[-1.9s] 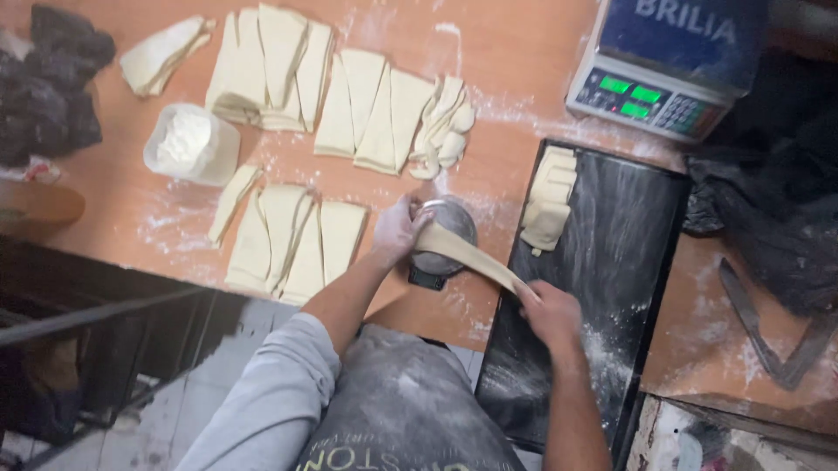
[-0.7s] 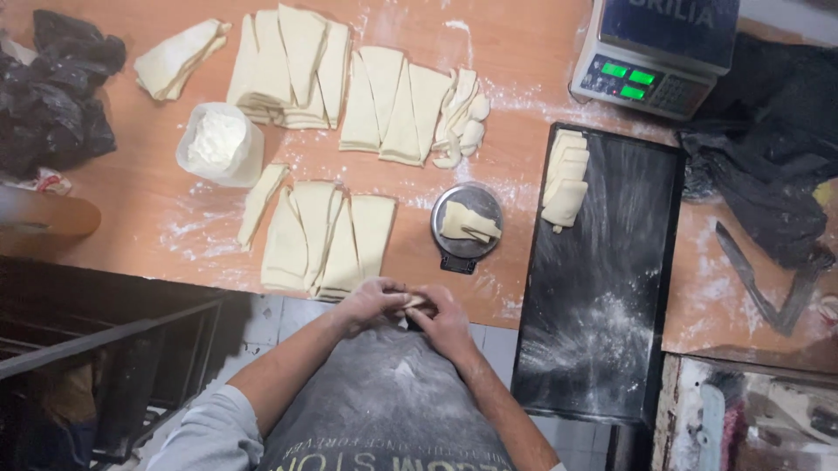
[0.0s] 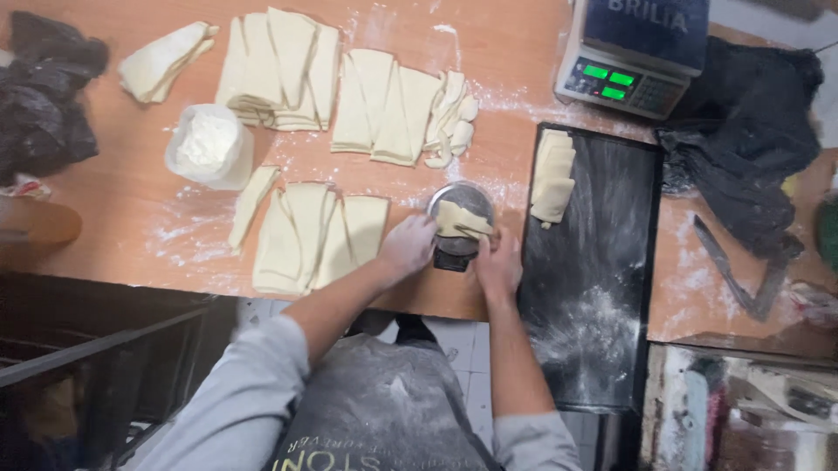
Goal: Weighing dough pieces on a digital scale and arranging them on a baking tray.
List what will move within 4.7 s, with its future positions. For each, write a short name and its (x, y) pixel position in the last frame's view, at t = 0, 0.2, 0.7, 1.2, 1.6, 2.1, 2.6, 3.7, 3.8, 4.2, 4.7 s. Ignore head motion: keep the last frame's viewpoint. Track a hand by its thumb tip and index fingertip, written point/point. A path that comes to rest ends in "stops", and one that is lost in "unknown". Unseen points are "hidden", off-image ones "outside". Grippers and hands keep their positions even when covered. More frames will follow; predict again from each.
triangular dough piece: (461, 221) (469, 230) (535, 244) (561, 232) (565, 221) (555, 214) stops
triangular dough piece: (365, 226) (365, 226) (365, 226) (365, 226) (365, 226) (365, 214) (352, 260) (463, 212) (451, 209) stops
small dough scrap: (417, 272) (418, 264) (419, 245) (419, 245) (419, 245) (419, 245) hidden hidden hidden hidden (410, 301)
left hand: (433, 247)/(434, 234) (452, 225)/(451, 212) (529, 228)/(527, 239) (569, 219)/(576, 203) (540, 212)/(548, 191) (334, 268)/(326, 253) (333, 285)/(325, 249) (445, 187)/(428, 178) (430, 204)/(416, 191) (399, 256)/(397, 247) (411, 299)/(407, 303)
right hand: (475, 245)/(486, 241) (483, 242)/(497, 245) (525, 243)/(535, 233) (564, 250)/(574, 244) (568, 230)/(584, 217) (390, 198)/(392, 173) (345, 271)/(346, 253) (496, 218)/(492, 228) (487, 214)/(492, 223) (467, 273)/(474, 277) (410, 306)/(419, 294)

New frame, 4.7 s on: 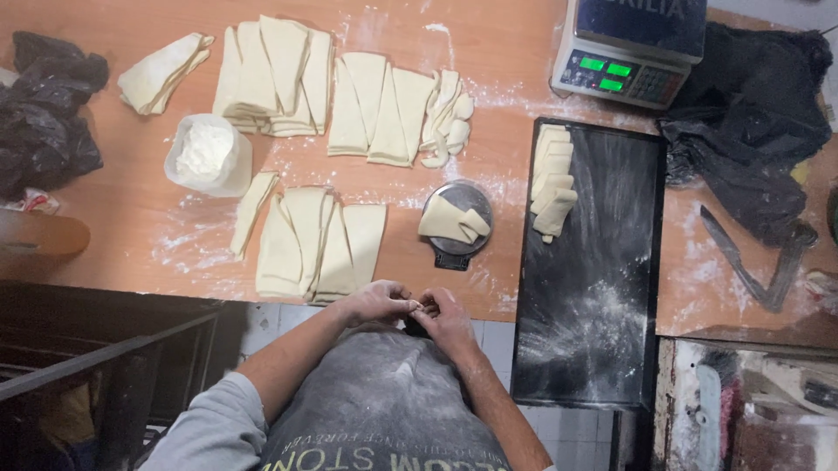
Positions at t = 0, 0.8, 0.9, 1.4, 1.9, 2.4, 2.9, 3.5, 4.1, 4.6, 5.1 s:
triangular dough piece: (452, 222) (457, 225) (478, 221) (468, 214) (479, 216) (480, 214) (469, 213) (465, 210) (475, 206) (475, 206) (483, 215)
kitchen knife: (729, 253) (729, 253) (729, 253) (729, 253) (729, 253) (687, 248) (450, 228) (443, 225) (526, 244) (522, 266) (522, 266)
small dough scrap: (415, 306) hidden hidden hidden (408, 264) stops
small dough scrap: hidden hidden hidden hidden hidden hidden (443, 226) (429, 242) (416, 258) (443, 271) hidden
left hand: (416, 305)/(412, 309) (442, 239)/(435, 205) (461, 231)/(459, 196) (450, 207)/(445, 200) (449, 222)/(442, 207) (458, 229)/(455, 210) (433, 235)/(442, 207) (434, 229)/(434, 218) (423, 261)/(417, 257) (456, 274)/(451, 273) (462, 217)/(456, 208)
right hand: (415, 313)/(423, 300) (535, 260)/(541, 253) (521, 256)/(527, 250) (490, 221)/(498, 215) (749, 238)/(759, 242) (654, 268)/(660, 278) (446, 252)/(458, 256) (438, 254)/(451, 255) (509, 273)/(530, 259) (481, 275)/(482, 256) (490, 216)/(504, 211)

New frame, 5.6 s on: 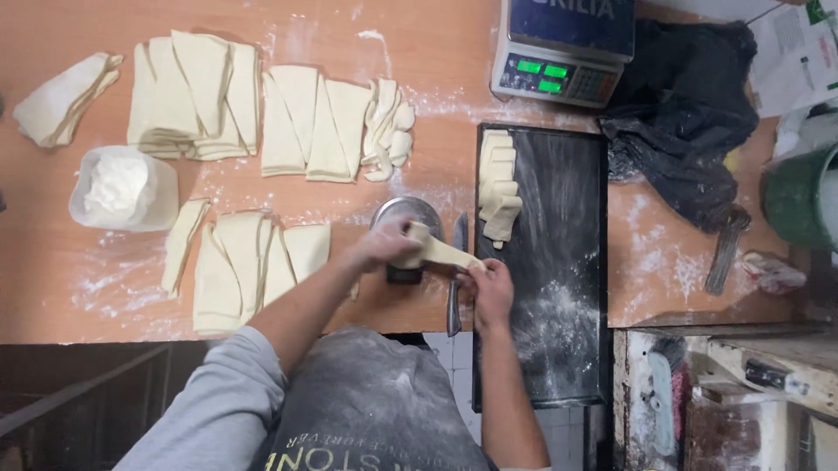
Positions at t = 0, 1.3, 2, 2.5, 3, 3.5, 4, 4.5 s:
triangular dough piece: (443, 253) (504, 227) (508, 232) stops
triangular dough piece: (308, 249) (308, 249) (314, 254) (311, 271) (323, 275) (301, 290) (415, 240) (422, 226)
left hand: (422, 246)/(420, 229) (360, 266)/(354, 257) (263, 326)/(261, 315) (301, 264)/(311, 262) (310, 277)/(308, 274) (280, 284)/(281, 282) (363, 193)/(350, 198) (391, 222)/(377, 213)
right hand: (474, 265)/(480, 263) (497, 231)/(516, 215) (313, 246)/(316, 225) (299, 279)/(307, 265) (330, 267)/(328, 269) (290, 321)/(279, 296) (487, 267)/(487, 276) (444, 226)/(456, 230)

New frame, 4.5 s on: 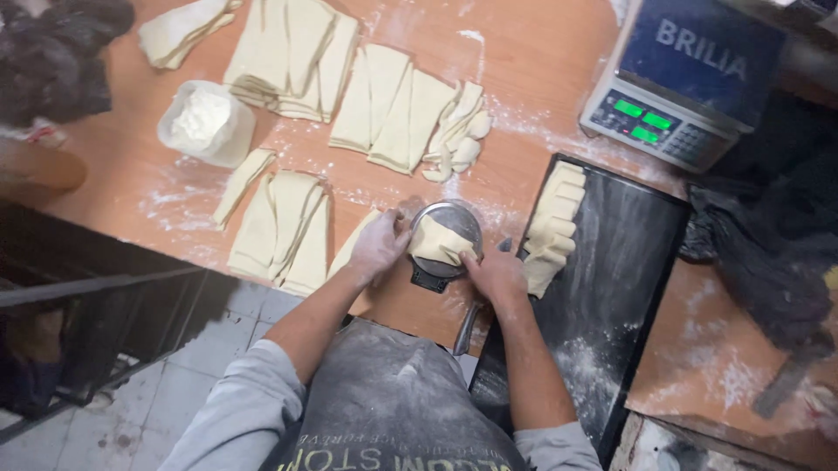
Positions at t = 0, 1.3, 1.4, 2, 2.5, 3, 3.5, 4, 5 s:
triangular dough piece: (441, 243) (432, 255) (439, 255) (489, 257) (519, 306) (516, 292) (519, 285) stops
triangular dough piece: (351, 245) (351, 245) (351, 245) (351, 245) (351, 245) (351, 245) (349, 250) (326, 266) (456, 263)
left hand: (409, 231)/(399, 219) (389, 271)/(395, 259) (404, 261)/(414, 250) (476, 253)/(475, 244) (539, 293)/(544, 284) (527, 282)/(535, 266) (311, 313)/(310, 305) (283, 291)/(298, 274) (423, 209)/(407, 213)
right hand: (462, 251)/(474, 257) (447, 302)/(471, 293) (451, 286)/(470, 279) (517, 275)/(522, 276) (545, 320)/(557, 311) (533, 303)/(558, 292) (357, 243)/(374, 221) (288, 285)/(303, 256) (512, 308)/(502, 307)

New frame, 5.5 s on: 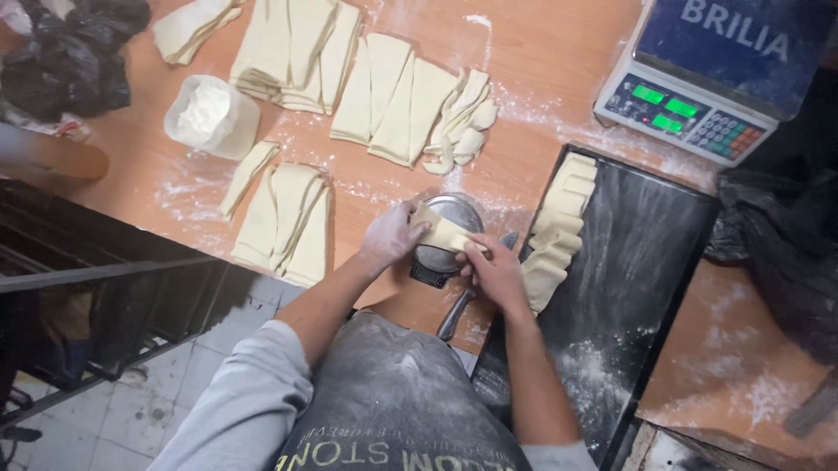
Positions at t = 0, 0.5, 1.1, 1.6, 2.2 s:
left hand: (427, 224)/(412, 211) (355, 264)/(349, 260) (334, 286)/(336, 279) (355, 278)/(356, 272) (413, 231)/(413, 222)
right hand: (469, 247)/(469, 241) (458, 309)/(468, 309) (427, 321)/(447, 323) (441, 291)/(459, 287) (474, 265)/(486, 265)

